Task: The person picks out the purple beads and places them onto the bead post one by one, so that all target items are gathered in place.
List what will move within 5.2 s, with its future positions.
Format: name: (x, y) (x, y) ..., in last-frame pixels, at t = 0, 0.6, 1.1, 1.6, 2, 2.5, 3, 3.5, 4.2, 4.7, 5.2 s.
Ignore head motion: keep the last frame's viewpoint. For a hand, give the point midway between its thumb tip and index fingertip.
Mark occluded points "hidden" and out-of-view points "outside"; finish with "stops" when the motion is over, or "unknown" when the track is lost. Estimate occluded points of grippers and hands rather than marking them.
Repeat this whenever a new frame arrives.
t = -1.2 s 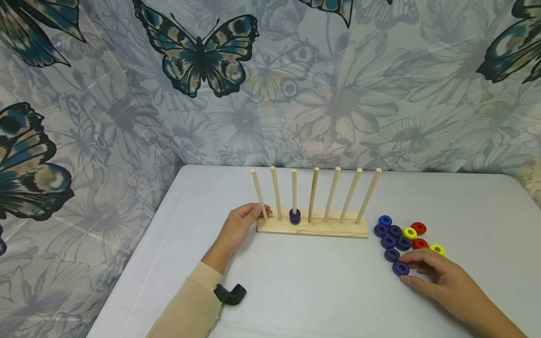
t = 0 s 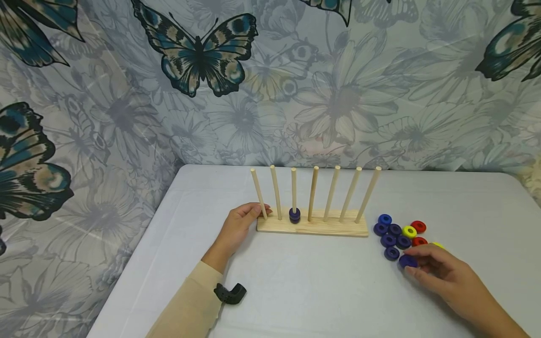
purple ring bead: (408, 262) (411, 258) (405, 258) (396, 253) (389, 249) (381, 244) (370, 237) (362, 229) (349, 214) (333, 206) (322, 188)
right hand: (416, 263) (417, 261) (412, 261) (403, 257) (396, 253) (388, 249) (377, 242) (368, 235) (354, 217) (338, 211) (328, 194)

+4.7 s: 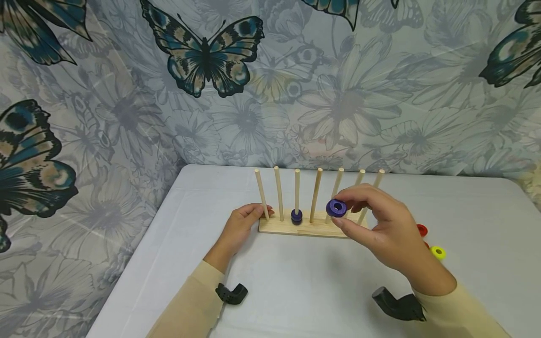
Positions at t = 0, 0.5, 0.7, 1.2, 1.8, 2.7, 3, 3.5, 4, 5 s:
purple ring bead: (336, 207) (325, 190) (322, 184) (317, 172) (306, 169) (299, 169) (297, 170) (297, 170) (297, 210) (297, 210)
right hand: (342, 212) (332, 195) (329, 188) (323, 176) (314, 173) (305, 171) (303, 172) (305, 170) (306, 168) (347, 163)

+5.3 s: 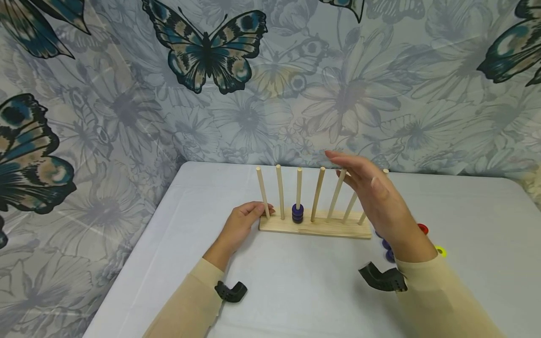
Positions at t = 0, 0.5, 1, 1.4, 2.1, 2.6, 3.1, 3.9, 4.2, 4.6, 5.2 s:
right hand: (357, 166) (366, 180) (378, 193) (378, 205) (409, 224) (419, 236) (412, 249) (400, 261) stops

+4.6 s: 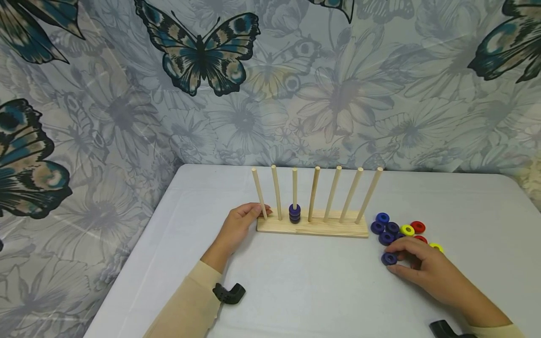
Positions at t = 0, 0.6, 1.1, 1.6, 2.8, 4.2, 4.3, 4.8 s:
purple ring bead: (389, 258) (390, 256) (390, 253) (390, 252) (391, 246) (375, 248) (373, 247) (368, 241)
right hand: (397, 261) (397, 259) (396, 257) (397, 257) (398, 251) (381, 254) (380, 253) (374, 247)

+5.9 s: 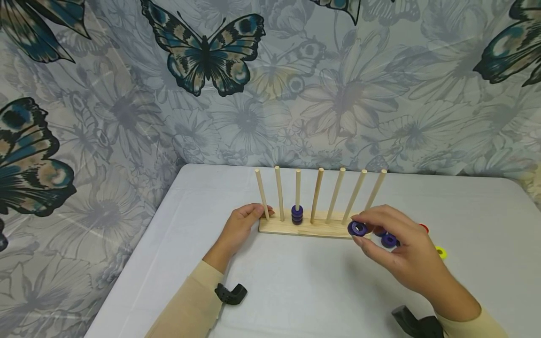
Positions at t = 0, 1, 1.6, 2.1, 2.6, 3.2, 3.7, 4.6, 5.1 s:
purple ring bead: (358, 228) (349, 204) (337, 187) (319, 178) (310, 173) (301, 170) (299, 169) (298, 170) (298, 174)
right hand: (364, 232) (356, 207) (342, 190) (324, 182) (315, 176) (307, 173) (304, 170) (303, 171) (302, 174)

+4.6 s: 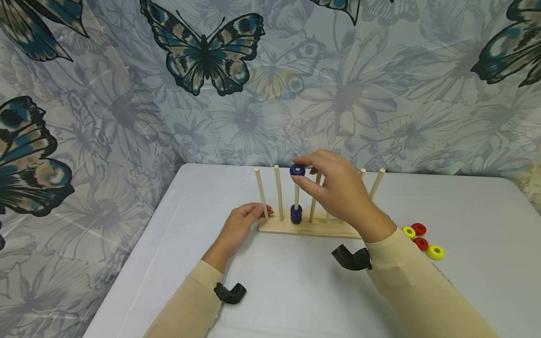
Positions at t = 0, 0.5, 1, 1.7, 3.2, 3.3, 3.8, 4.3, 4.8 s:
purple ring bead: (298, 170) (297, 173) (296, 205) stops
right hand: (302, 171) (301, 174) (302, 172) (320, 160) (359, 168) (361, 169) (369, 182) (371, 193) (383, 203)

